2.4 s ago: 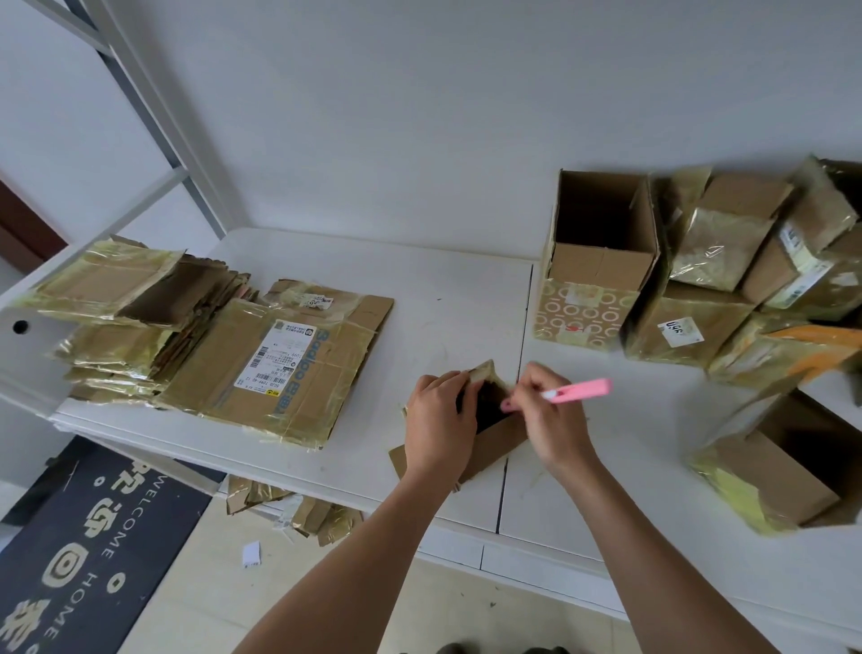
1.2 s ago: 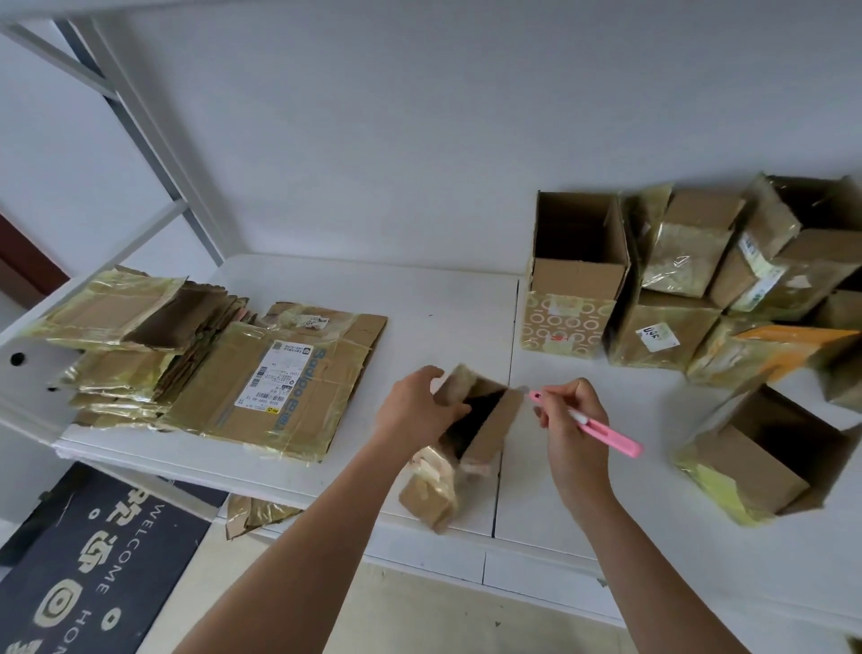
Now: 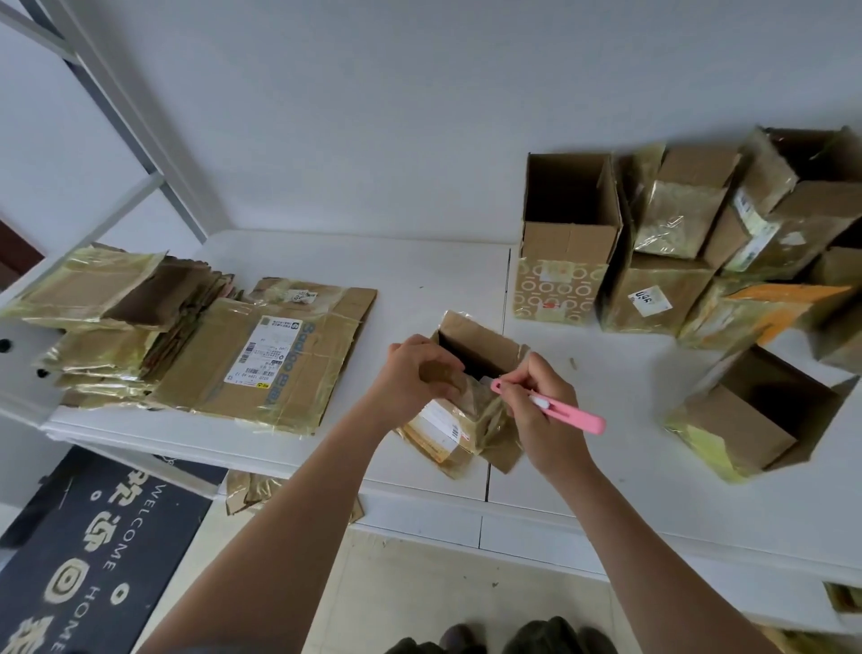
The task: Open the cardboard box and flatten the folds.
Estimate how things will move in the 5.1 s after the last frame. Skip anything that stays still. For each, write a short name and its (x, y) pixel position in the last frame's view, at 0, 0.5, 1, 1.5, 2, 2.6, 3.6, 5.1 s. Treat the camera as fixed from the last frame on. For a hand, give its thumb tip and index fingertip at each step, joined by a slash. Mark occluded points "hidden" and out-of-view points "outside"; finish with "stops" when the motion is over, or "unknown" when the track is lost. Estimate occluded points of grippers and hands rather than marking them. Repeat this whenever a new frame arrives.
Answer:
small brown cardboard box with white label: (465, 398) (460, 394) (460, 395) (460, 397) (461, 397) (463, 398) (467, 396) (477, 375)
pink utility knife: (550, 406) (546, 417) (544, 426) (543, 443) (547, 445) (549, 447) (545, 434) (545, 434)
left hand: (457, 394)/(468, 368) (448, 391)/(454, 379) (442, 384)/(449, 378) (446, 383)/(455, 379) (447, 380)/(456, 377) (445, 377)/(455, 375) (453, 377)/(439, 354) (448, 352)/(451, 351)
right hand: (501, 382)/(508, 394) (496, 399)/(514, 415) (503, 398)/(516, 414) (499, 413)/(512, 429) (499, 412)/(512, 430) (501, 415)/(515, 436) (555, 374)/(553, 342) (508, 378)/(533, 341)

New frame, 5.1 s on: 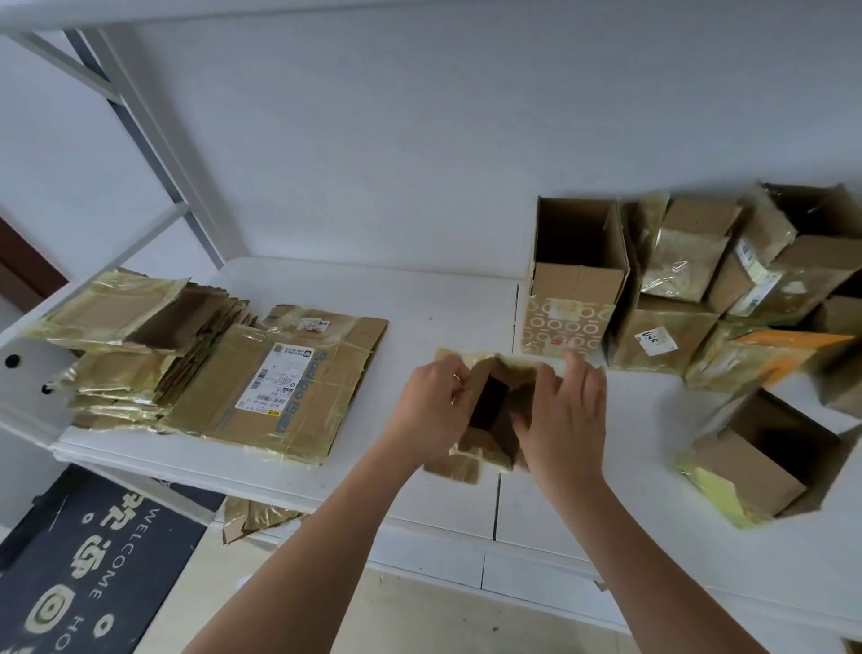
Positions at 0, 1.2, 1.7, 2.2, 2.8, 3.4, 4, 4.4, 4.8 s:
small brown cardboard box with white label: (488, 411) (463, 397) (441, 453) (444, 457) (458, 455) (401, 330) (96, 255) (137, 336) (143, 342)
left hand: (460, 388)/(464, 387) (405, 429)/(425, 378) (409, 475)/(398, 467) (397, 464)/(388, 434) (430, 479)/(406, 419) (338, 360)/(336, 352) (20, 288)/(22, 256) (92, 372)/(102, 330) (142, 376)/(140, 338)
right hand: (518, 415)/(543, 379) (518, 425)/(499, 376) (464, 448)/(458, 420) (450, 481)/(461, 430) (459, 490)/(463, 441) (430, 403)/(447, 349) (106, 290)/(127, 253) (137, 368)/(164, 340) (139, 385)/(166, 363)

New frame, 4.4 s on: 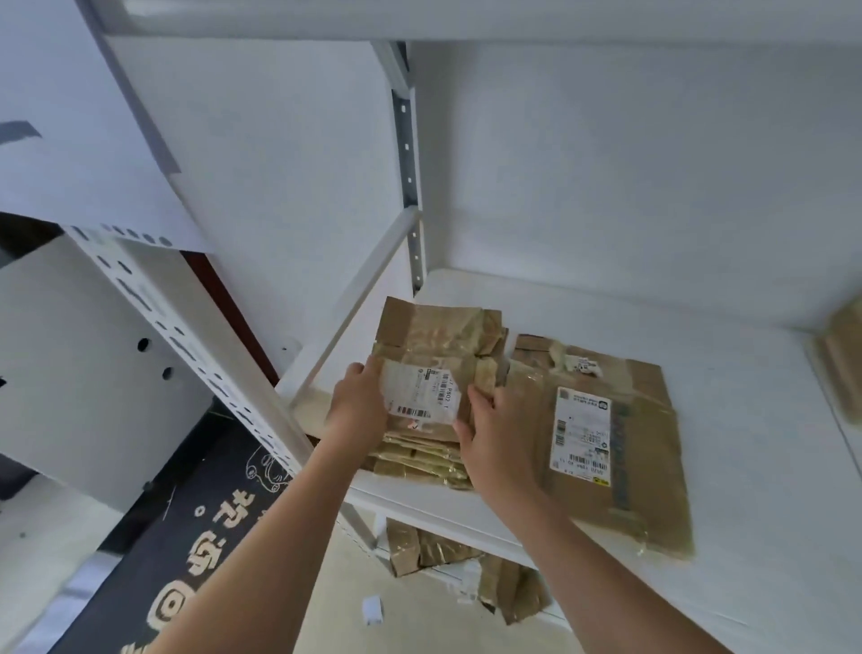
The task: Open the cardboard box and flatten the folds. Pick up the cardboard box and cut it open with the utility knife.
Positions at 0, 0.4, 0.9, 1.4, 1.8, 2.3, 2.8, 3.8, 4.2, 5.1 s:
small brown cardboard box with white label: (434, 371) (434, 376) (435, 359) (426, 340) stops
cardboard box with red circle pattern: (846, 357) (846, 357) (846, 357) (846, 357) (846, 357) outside (744, 391) (782, 439) (839, 485) outside
left hand: (376, 406)/(377, 355) (427, 415)/(407, 366) (436, 391)/(413, 337) (613, 418)/(600, 375) outside/(842, 422) outside outside outside outside outside
right hand: (456, 414)/(471, 380) (449, 432)/(465, 405) (475, 413)/(477, 382) (664, 436)/(676, 403) outside outside outside outside outside outside

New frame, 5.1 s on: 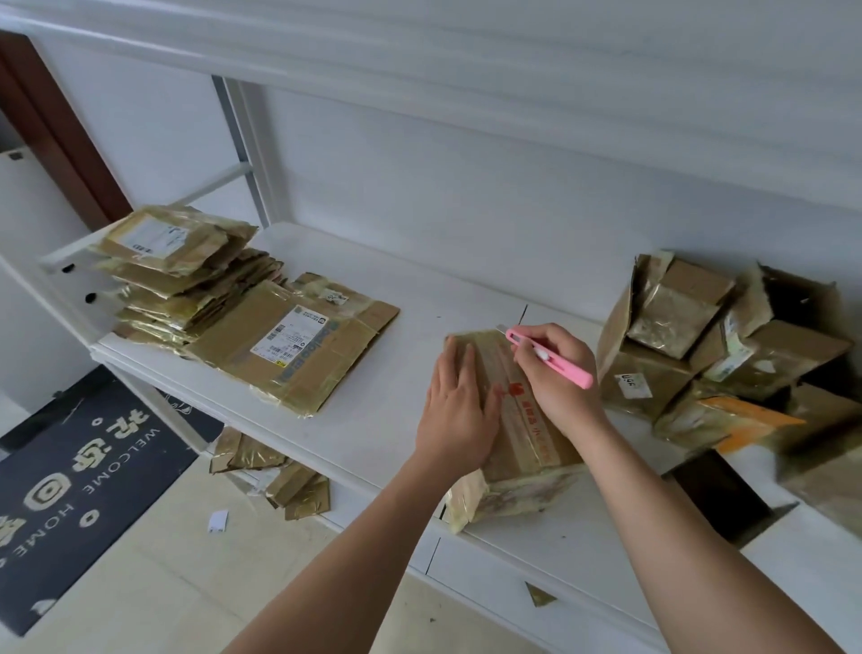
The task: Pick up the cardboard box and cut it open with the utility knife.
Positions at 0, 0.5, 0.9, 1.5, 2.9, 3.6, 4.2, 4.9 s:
pink utility knife: (550, 357) (538, 365) (545, 397) (632, 556) (701, 483) (698, 482) (703, 477) (716, 583)
cardboard box with red circle pattern: (512, 425) (509, 428) (504, 429) (505, 430) (538, 439) stops
left hand: (497, 379)/(466, 343) (492, 379)/(465, 347) (491, 383)/(464, 350) (493, 380)/(467, 352) (595, 440)/(565, 373) (606, 458)/(563, 373) (607, 474)/(565, 371) (607, 480)/(563, 374)
right hand: (522, 345)/(514, 338) (515, 346)/(504, 340) (519, 380)/(511, 372) (580, 514)/(576, 509) (674, 436)/(673, 436) (669, 437)/(666, 434) (670, 435)/(670, 437) (664, 516)/(674, 538)

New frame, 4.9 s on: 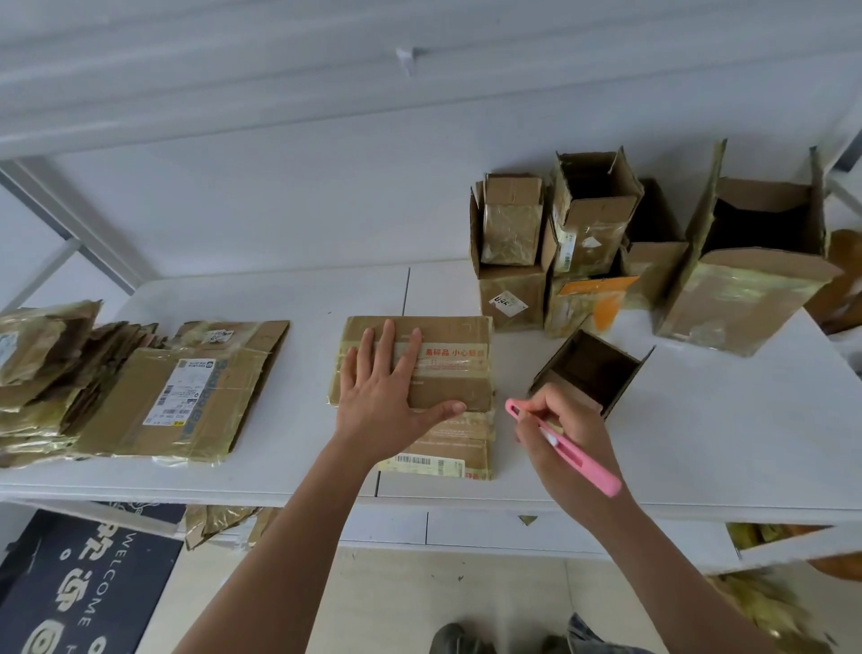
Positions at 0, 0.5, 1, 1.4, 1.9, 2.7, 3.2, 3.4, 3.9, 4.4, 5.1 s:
pink utility knife: (564, 448) (505, 324) (469, 386) (475, 372) (490, 364) (521, 397) (497, 359) (490, 357) (485, 354) (497, 361) (521, 401)
cardboard box with red circle pattern: (420, 391) (416, 389) (365, 396) (375, 410) (366, 412) (370, 415) (371, 412) (370, 413) (369, 409) (369, 411) (374, 415)
left hand: (464, 402)/(414, 323) (428, 372)/(398, 313) (408, 358)/(308, 350) (399, 439)/(395, 334) (409, 435)/(390, 338) (419, 425)/(396, 341) (420, 422)/(393, 343) (420, 422)/(393, 343) (417, 420)/(393, 342) (419, 420)/(395, 342) (423, 428)/(399, 347)
right hand: (516, 410)/(525, 426) (478, 301)/(481, 299) (449, 355)/(446, 356) (457, 346)/(451, 348) (459, 339)/(456, 347) (475, 382)/(477, 392) (458, 341)/(458, 348) (451, 339)/(449, 347) (450, 338)/(449, 344) (461, 351)/(461, 360) (476, 380)/(481, 393)

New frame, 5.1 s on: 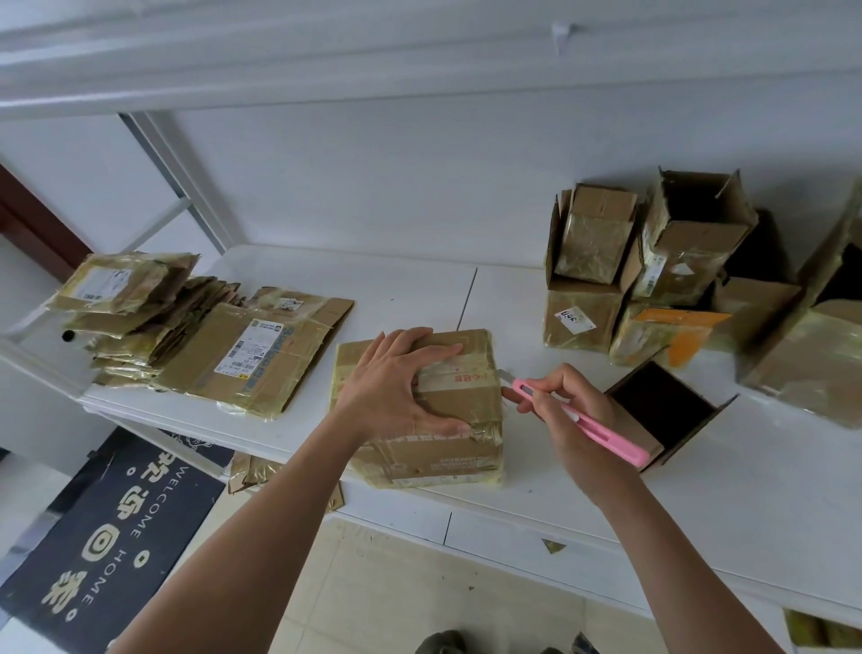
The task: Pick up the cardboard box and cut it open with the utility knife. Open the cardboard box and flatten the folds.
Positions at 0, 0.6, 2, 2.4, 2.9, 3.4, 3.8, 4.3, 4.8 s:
pink utility knife: (579, 422) (575, 423) (569, 426) (522, 434) (502, 450) stops
cardboard box with red circle pattern: (423, 405) (421, 403) (394, 386) (397, 380) (398, 365) (395, 369) (397, 371) (404, 370) (396, 369)
left hand: (469, 428)/(458, 344) (467, 427)/(457, 342) (458, 352)/(410, 307) (396, 327)/(379, 301) (373, 337)/(360, 318) (373, 341)/(352, 312) (370, 343)/(350, 315) (370, 336)/(347, 318) (391, 344)/(361, 330)
right hand: (532, 391)/(535, 405) (530, 390)/(524, 399) (542, 392)/(543, 398) (526, 417)/(515, 374) (411, 336)/(429, 301) (372, 352)/(410, 333) (394, 338)/(401, 335) (447, 355)/(450, 337) (430, 372)/(444, 356)

